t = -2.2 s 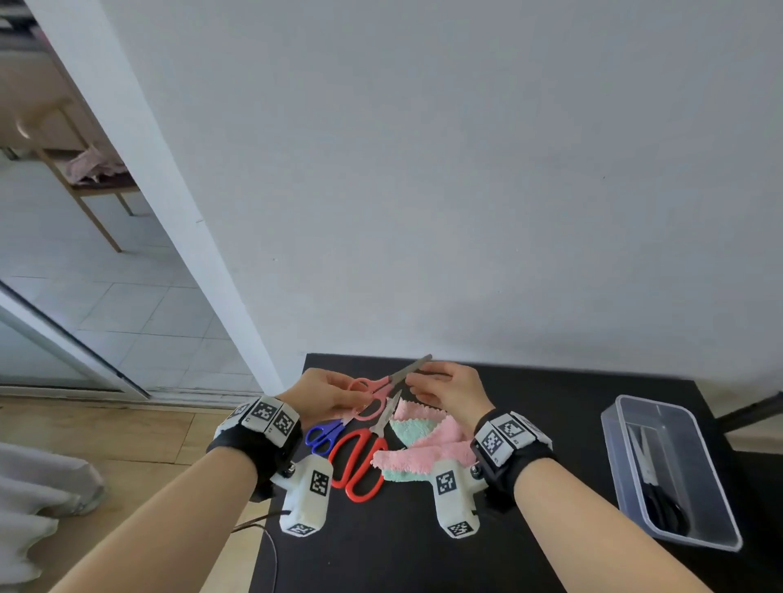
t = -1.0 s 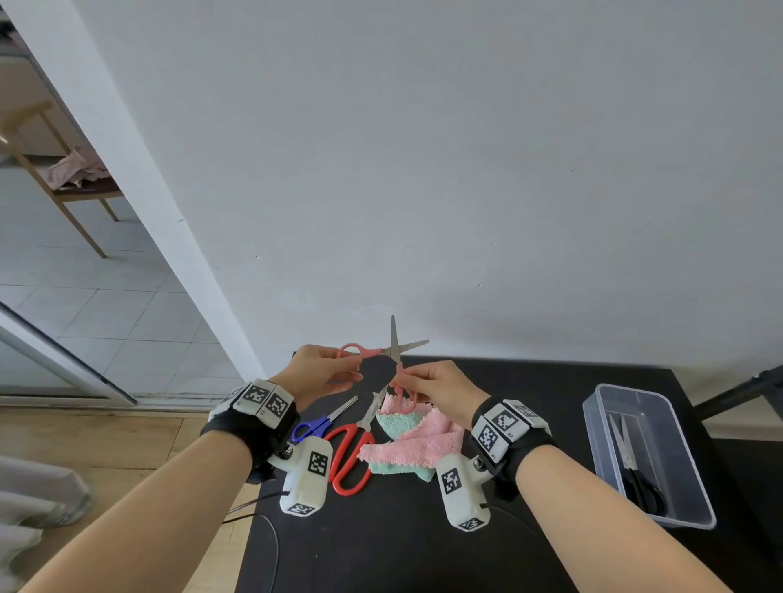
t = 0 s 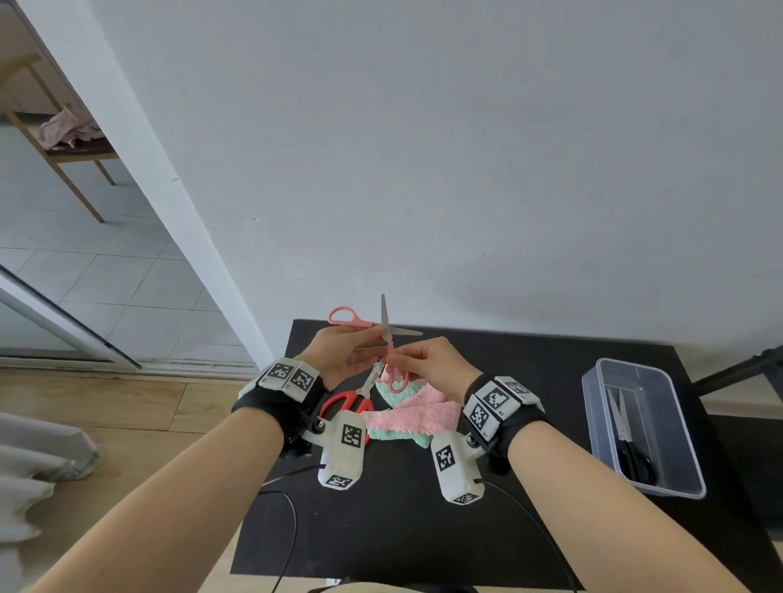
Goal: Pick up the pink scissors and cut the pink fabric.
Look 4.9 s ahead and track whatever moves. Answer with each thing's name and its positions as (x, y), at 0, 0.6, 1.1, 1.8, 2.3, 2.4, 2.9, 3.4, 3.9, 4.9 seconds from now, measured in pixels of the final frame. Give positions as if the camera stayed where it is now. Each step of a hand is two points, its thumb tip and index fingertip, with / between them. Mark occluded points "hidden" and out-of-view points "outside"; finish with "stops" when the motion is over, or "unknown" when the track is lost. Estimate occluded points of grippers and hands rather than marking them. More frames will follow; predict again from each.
pink scissors: (384, 336) (334, 382) (320, 419) (381, 363) (395, 349) (396, 349) (394, 344) (388, 345) (397, 347) (363, 322)
pink and green cloth: (412, 411) (419, 392) (421, 396) (411, 396) (419, 394) (419, 395) (420, 391) (426, 381) (419, 394) (426, 388)
left hand: (383, 329)/(385, 332) (336, 377)/(337, 380) (324, 415)/(325, 416) (386, 358)/(385, 361) (406, 346)/(399, 348) (405, 345)/(399, 348) (397, 339)/(395, 340) (391, 340)/(389, 341) (400, 345)/(396, 346) (363, 319)/(362, 320)
right hand: (387, 359)/(382, 363) (372, 428)/(373, 412) (379, 413)/(373, 414) (398, 347)/(398, 357) (399, 353)/(404, 348) (398, 353)/(401, 348) (409, 348)/(408, 349) (430, 335)/(429, 331) (400, 352)/(402, 357) (439, 350)/(436, 351)

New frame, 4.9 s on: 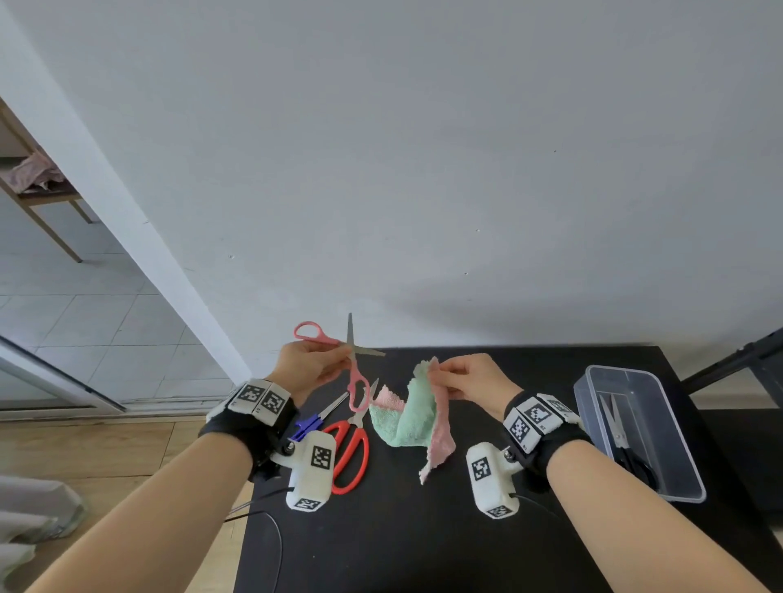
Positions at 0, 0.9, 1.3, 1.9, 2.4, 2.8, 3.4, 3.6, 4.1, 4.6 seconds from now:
pink scissors: (349, 351) (379, 352) (379, 351) (364, 342) (384, 346) (373, 346) (369, 379) (375, 386) (381, 390) (384, 385)
pink and green cloth: (418, 413) (395, 399) (397, 400) (410, 391) (395, 395) (408, 392) (416, 380) (405, 400) (408, 415) (408, 413)
left hand: (348, 348)/(348, 350) (378, 352)/(377, 354) (378, 350)/(374, 350) (362, 342)/(360, 342) (380, 345)/(379, 346) (372, 343)/(370, 345) (374, 376)/(374, 377) (381, 390)/(377, 393) (382, 393)/(383, 394) (385, 385)/(385, 385)
right hand: (428, 374)/(426, 374) (390, 353)/(380, 353) (395, 349)/(387, 351) (424, 349)/(414, 348) (398, 345)/(391, 344) (421, 347)/(412, 348) (415, 333)/(412, 327) (395, 363)/(390, 360) (384, 392)/(391, 397) (393, 393)/(393, 393)

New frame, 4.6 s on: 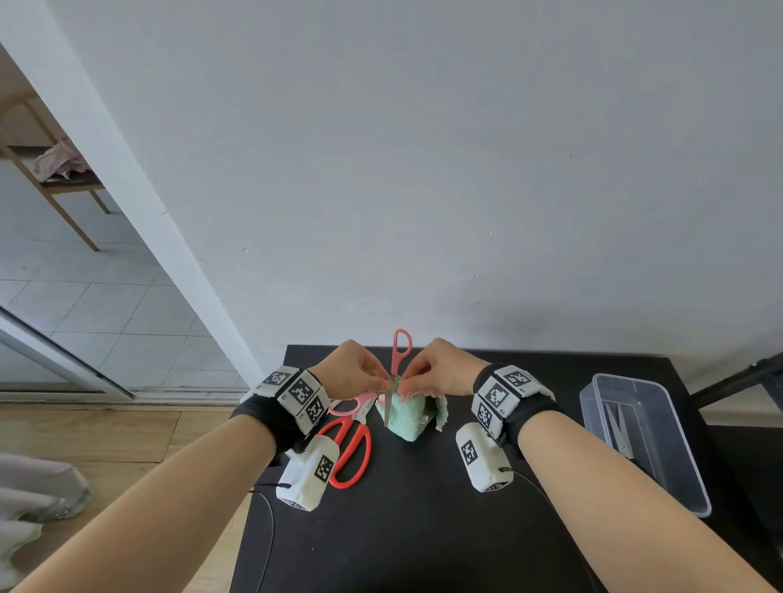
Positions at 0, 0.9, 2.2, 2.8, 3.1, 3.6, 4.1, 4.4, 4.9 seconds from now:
pink scissors: (389, 383) (382, 380) (377, 377) (394, 357) (391, 362) (389, 372) (373, 382) (388, 361) (383, 354)
pink and green cloth: (412, 412) (421, 391) (424, 396) (403, 388) (402, 393) (405, 392) (421, 383) (404, 389) (405, 382)
left hand: (390, 383)/(390, 383) (382, 378)/(384, 379) (380, 375)/(381, 377) (394, 356)/(392, 356) (395, 363)/(393, 362) (392, 372)/(389, 377) (378, 382)/(375, 386) (389, 360)/(386, 360) (386, 348)/(382, 354)
right hand: (398, 391)/(398, 392) (416, 357)/(416, 359) (430, 368)/(434, 374) (408, 347)/(396, 349) (396, 355)/(393, 356) (401, 352)/(397, 360) (437, 340)/(431, 345) (407, 352)/(397, 353) (416, 337)/(412, 335)

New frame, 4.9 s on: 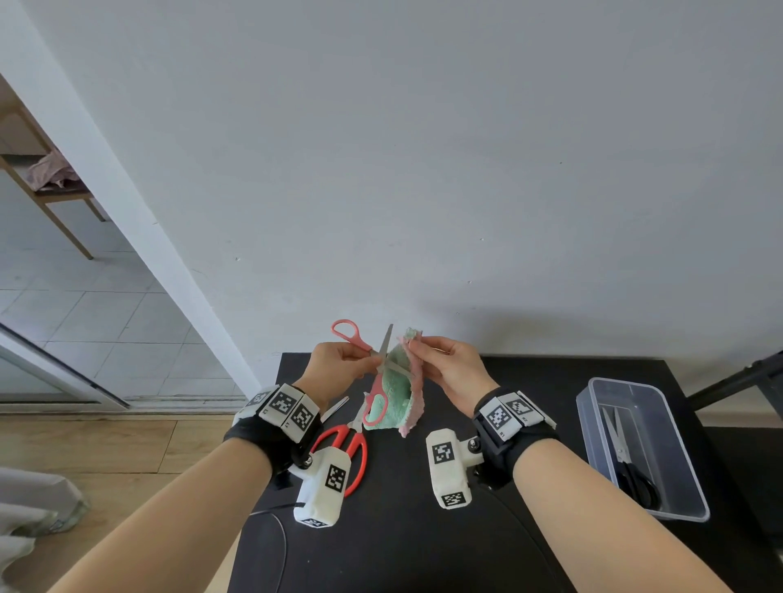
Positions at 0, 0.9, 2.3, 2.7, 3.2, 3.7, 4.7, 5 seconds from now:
pink scissors: (377, 362) (378, 384) (350, 356) (353, 360) (362, 363) (371, 370) (330, 347) (362, 386)
pink and green cloth: (400, 390) (394, 406) (413, 395) (405, 401) (391, 409) (394, 416) (408, 407) (402, 391)
left hand: (380, 356)/(376, 362) (382, 381)/(376, 384) (350, 356)/(359, 355) (355, 356)/(355, 361) (367, 372)/(367, 368) (373, 375)/(372, 373) (333, 349)/(333, 347) (360, 392)/(361, 389)
right hand: (410, 344)/(406, 342) (395, 363)/(391, 368) (431, 348)/(422, 351) (422, 353)/(414, 363) (389, 366)/(381, 378) (377, 381)/(375, 385) (417, 374)/(416, 373) (396, 352)/(394, 352)

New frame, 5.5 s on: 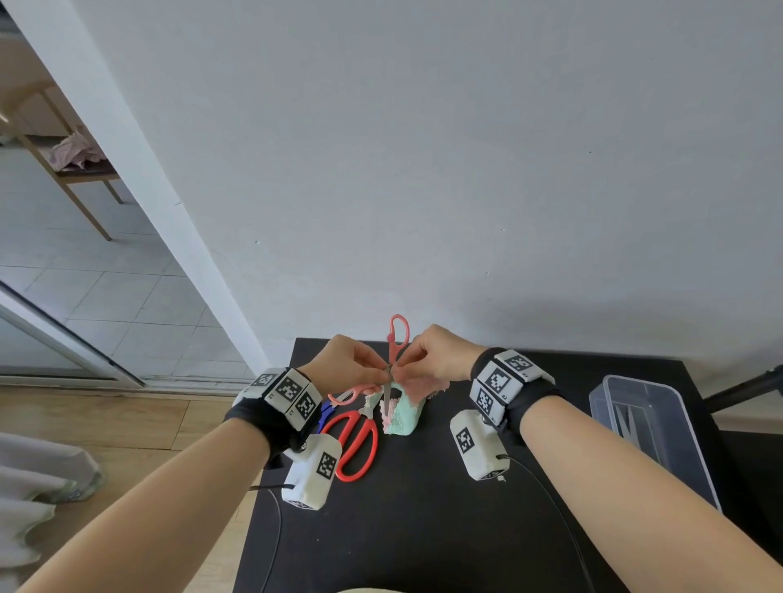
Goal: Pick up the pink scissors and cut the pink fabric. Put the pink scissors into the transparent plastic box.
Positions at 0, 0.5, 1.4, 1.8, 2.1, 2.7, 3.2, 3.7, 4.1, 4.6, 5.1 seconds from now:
pink scissors: (388, 368) (361, 382) (366, 352) (372, 359) (387, 374) (402, 395) (398, 392) (397, 396) (442, 433) (573, 471) (658, 468)
pink and green cloth: (409, 401) (422, 406) (405, 442) stops
left hand: (387, 378)/(387, 378) (358, 385)/(359, 387) (368, 354)/(365, 351) (372, 361)/(372, 359) (325, 337)/(341, 348) (353, 395)/(356, 396) (376, 427)/(369, 422) (386, 439)/(374, 426) (390, 450)/(386, 446) (460, 448)/(455, 453) (553, 465)/(545, 470)
right hand: (394, 371)/(395, 375) (436, 382)/(445, 395) (405, 387)/(404, 381) (374, 406)/(375, 400) (393, 421)/(392, 421) (410, 436)/(410, 437) (398, 417)/(397, 424) (382, 420)/(380, 410) (427, 451)/(428, 456) (562, 471)/(562, 499) (661, 476)/(664, 492)

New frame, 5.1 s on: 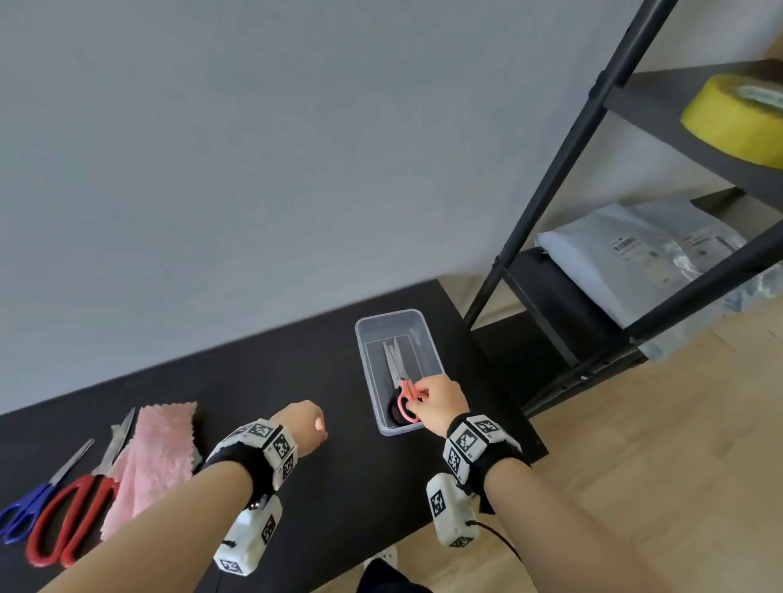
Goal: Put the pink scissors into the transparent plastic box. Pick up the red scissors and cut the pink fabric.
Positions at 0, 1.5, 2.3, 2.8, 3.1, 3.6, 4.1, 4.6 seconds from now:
pink scissors: (405, 388) (390, 384) stops
red scissors: (88, 493) (88, 493) (88, 493) (88, 493) (90, 495) (20, 517) outside outside
left hand: (320, 428)/(318, 435) (157, 492)/(165, 488) (12, 553)/(27, 540) (33, 538)/(39, 521) (50, 540)/(58, 530) outside outside outside
right hand: (403, 395)/(411, 407) (249, 430)/(256, 431) (112, 501)/(113, 499) (120, 488)/(142, 469) (130, 484)/(123, 489) (49, 511)/(53, 507) (15, 512)/(17, 524) (10, 508)/(21, 509)

